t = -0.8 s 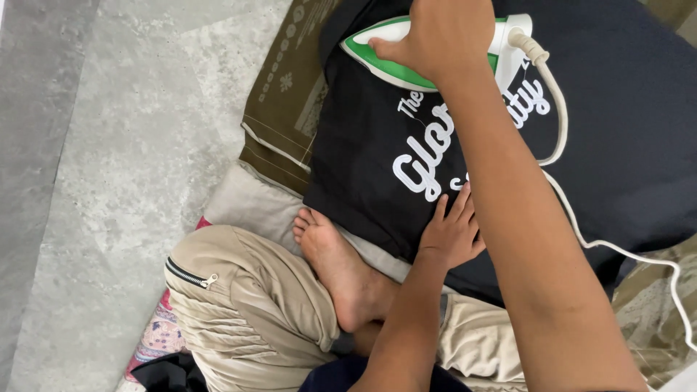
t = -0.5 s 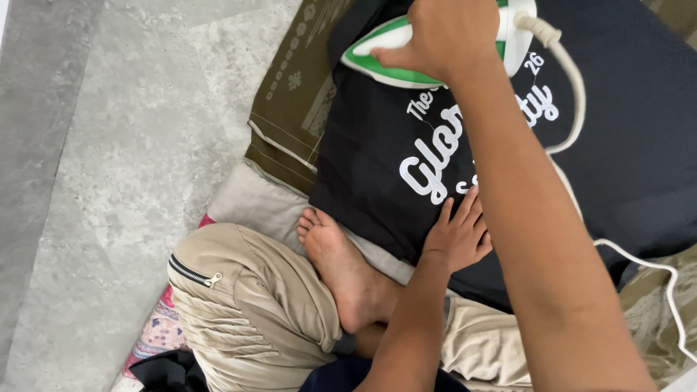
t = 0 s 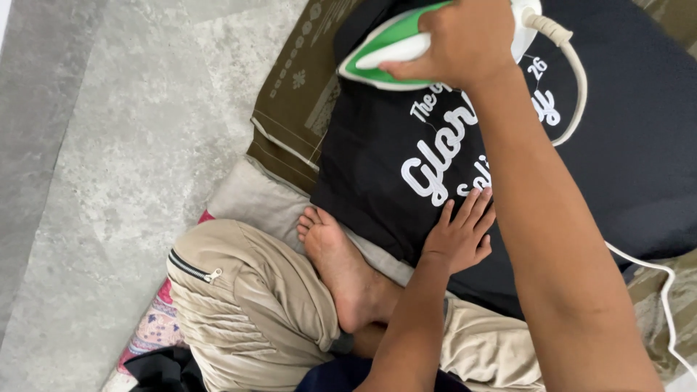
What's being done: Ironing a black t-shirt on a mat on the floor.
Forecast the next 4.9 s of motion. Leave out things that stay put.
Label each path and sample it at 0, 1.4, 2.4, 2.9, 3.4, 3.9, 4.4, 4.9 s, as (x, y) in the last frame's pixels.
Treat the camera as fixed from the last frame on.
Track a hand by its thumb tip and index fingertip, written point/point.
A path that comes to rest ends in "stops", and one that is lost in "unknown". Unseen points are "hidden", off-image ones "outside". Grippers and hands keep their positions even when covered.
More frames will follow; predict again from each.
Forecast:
green and white iron: (438, 44) (627, 100) outside (666, 199) (624, 181) (606, 172) stops
right hand: (383, 64)/(447, 47) (634, 38)/(670, 60) (673, 158)/outside (613, 177)/(666, 198) (563, 164)/(623, 185) (548, 157)/(606, 176) stops

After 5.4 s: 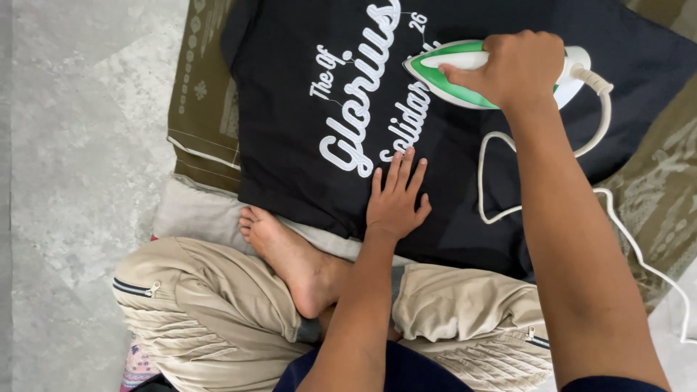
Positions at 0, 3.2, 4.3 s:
green and white iron: (495, 74) outside (639, 92)
right hand: (441, 66)/(501, 70) outside (621, 42)/(650, 81)

